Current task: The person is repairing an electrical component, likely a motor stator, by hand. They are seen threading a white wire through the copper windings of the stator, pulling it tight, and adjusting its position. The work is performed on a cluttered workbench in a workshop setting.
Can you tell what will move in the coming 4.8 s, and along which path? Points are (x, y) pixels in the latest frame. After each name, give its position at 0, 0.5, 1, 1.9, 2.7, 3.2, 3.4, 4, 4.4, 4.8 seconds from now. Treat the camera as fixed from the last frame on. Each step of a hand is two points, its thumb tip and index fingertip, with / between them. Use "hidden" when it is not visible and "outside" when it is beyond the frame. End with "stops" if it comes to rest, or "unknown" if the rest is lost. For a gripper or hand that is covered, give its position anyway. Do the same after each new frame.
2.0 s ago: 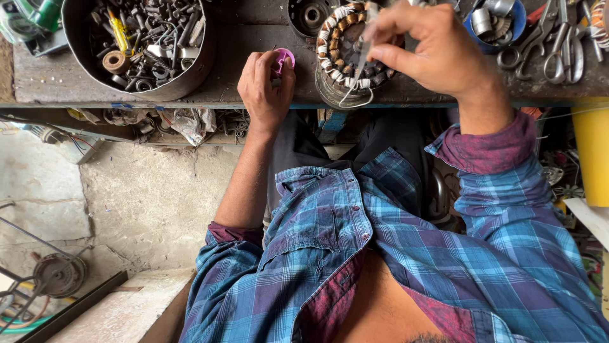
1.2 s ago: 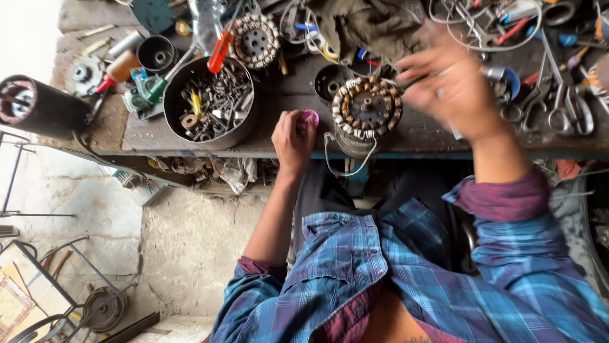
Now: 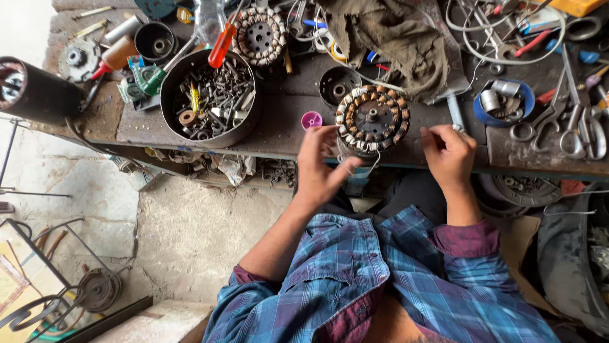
white binding thread: (366, 171) (335, 173) (337, 176) (329, 181) (337, 181) (356, 127) (357, 127) (409, 192) (415, 191) (370, 169)
left hand: (352, 154)/(332, 130) (334, 127)/(334, 125) (335, 143)/(335, 139) (345, 132)/(348, 122) (347, 118)/(346, 113) (354, 112)/(349, 113) (351, 98)/(344, 101) (371, 148)/(375, 144) (373, 156)/(373, 145) (361, 160)/(368, 146)
right hand: (427, 127)/(434, 132) (420, 129)/(428, 136) (390, 134)/(395, 124) (366, 122)/(369, 116) (392, 133)/(392, 123) (381, 180)/(382, 172) (408, 198)/(402, 192) (463, 256)/(456, 264) (482, 251)/(473, 247) (411, 196)/(413, 178)

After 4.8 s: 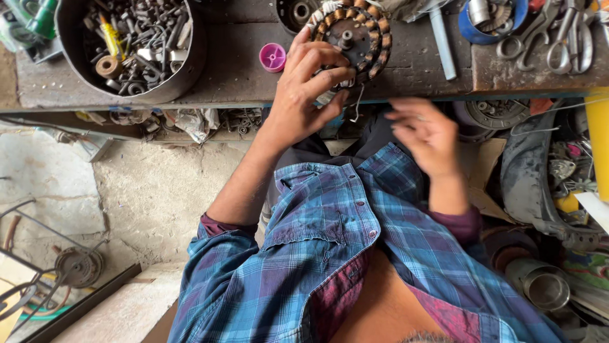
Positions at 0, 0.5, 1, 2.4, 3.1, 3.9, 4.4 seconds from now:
white binding thread: (358, 107) (375, 119) (355, 117) (319, 112) (340, 135) (338, 95) (342, 107)
left hand: (343, 95)/(351, 76) (339, 93)/(344, 76) (346, 93)/(359, 75) (378, 143)/(374, 135) (203, 49)/(132, 7) (263, 5)/outside (270, 68)/(261, 56)
right hand: (400, 131)/(401, 110) (377, 128)/(362, 123) (358, 156)/(343, 141) (395, 146)/(401, 142) (425, 124)/(424, 119) (444, 8)/(444, 2) (453, 67)/(459, 51)

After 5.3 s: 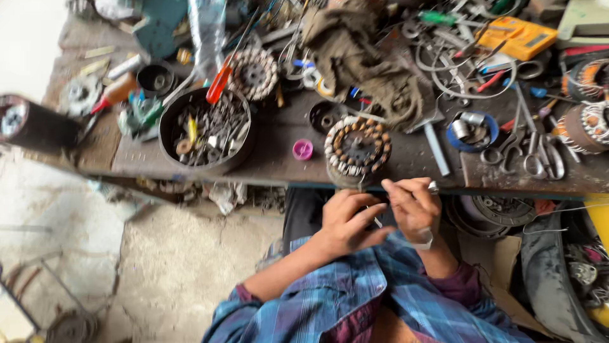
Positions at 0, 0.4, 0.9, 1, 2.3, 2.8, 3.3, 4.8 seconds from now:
white binding thread: (366, 202) (367, 194) (368, 187) (370, 186) (364, 190) (343, 203) (341, 200) (359, 157)
left hand: (384, 222)/(377, 203) (372, 208)/(371, 194) (374, 202)/(374, 195) (376, 204)/(377, 196) (368, 197)/(372, 189) (332, 183)/(334, 180) (327, 174)/(330, 170) (373, 139)/(370, 133)
right hand: (394, 188)/(391, 179) (385, 200)/(385, 197) (390, 194)/(398, 188) (391, 191)/(402, 183) (388, 190)/(389, 183) unknown

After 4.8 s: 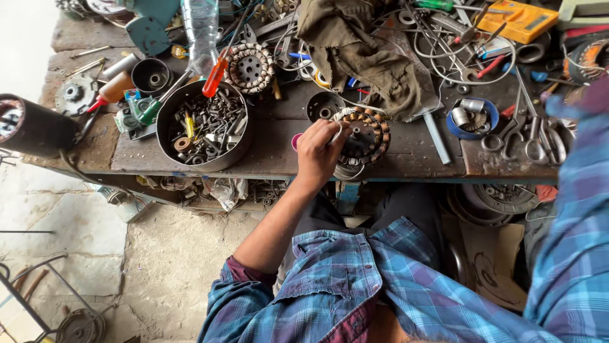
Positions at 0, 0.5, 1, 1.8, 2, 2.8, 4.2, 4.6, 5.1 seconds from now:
white binding thread: (338, 152) (336, 142) (344, 147) (360, 138) (367, 139) (362, 139) (361, 152) (360, 151) (367, 144)
left hand: (349, 133)/(346, 127) (350, 145)/(349, 137) (354, 153)/(349, 148) (365, 158)/(363, 146) (363, 156)/(361, 147) (360, 153)/(358, 143) (347, 152)/(344, 144) (349, 149)/(344, 148) (353, 158)/(344, 160)

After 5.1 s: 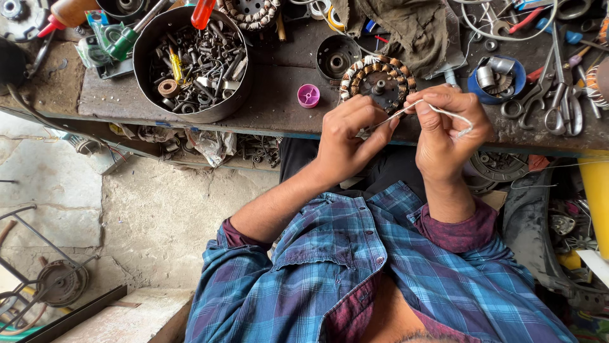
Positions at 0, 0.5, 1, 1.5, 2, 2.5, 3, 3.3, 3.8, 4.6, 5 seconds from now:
white binding thread: (414, 105) (399, 112) (387, 122) (386, 122) (383, 128) (383, 127) (383, 128) (380, 124) (376, 136) (379, 95) (378, 141)
left hand: (394, 122)/(383, 123) (334, 96)/(324, 95) (313, 82)/(307, 87) (317, 84)/(310, 90) (319, 85)/(311, 91) (319, 84)/(311, 91) (322, 84)/(313, 89) (361, 106)/(351, 82) (391, 107)/(389, 101) (386, 93)/(397, 59) (371, 95)/(392, 84)
right hand: (420, 102)/(431, 100) (429, 89)/(435, 85) (405, 93)/(409, 92) (401, 95)/(403, 93) (396, 97)/(397, 98) (389, 98)/(391, 96) (384, 103)/(389, 99) (384, 114)/(387, 107) (387, 127)/(387, 131) (403, 168)/(406, 174) (393, 201)/(394, 199)

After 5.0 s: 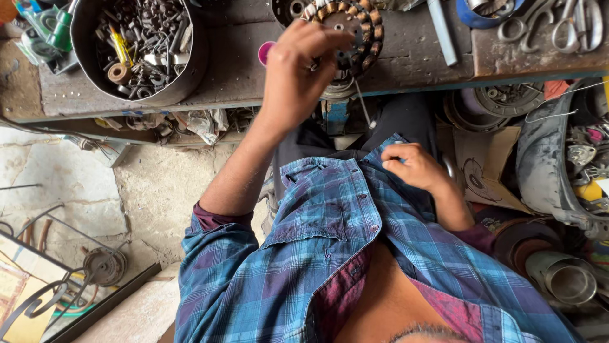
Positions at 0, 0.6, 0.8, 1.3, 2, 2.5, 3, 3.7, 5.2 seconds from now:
white binding thread: (362, 100) (382, 114) (391, 122) (444, 137) (466, 164) (366, 110) (360, 126) (336, 107) (323, 103)
left hand: (329, 51)/(348, 33) (334, 69)/(343, 54) (337, 74)/(341, 60) (350, 90)/(347, 77) (380, 125)/(390, 108) (365, 149)/(343, 92) (365, 118)/(365, 87) (336, 74)/(336, 63) (341, 62)/(343, 55)
right hand: (384, 163)/(386, 161) (418, 167)/(417, 171) (431, 174)/(430, 177) (590, 173)/(561, 181) outside/(592, 161) (445, 140)/(447, 140) (381, 107)/(384, 103) (365, 55)/(368, 56) (355, 93)/(363, 85)

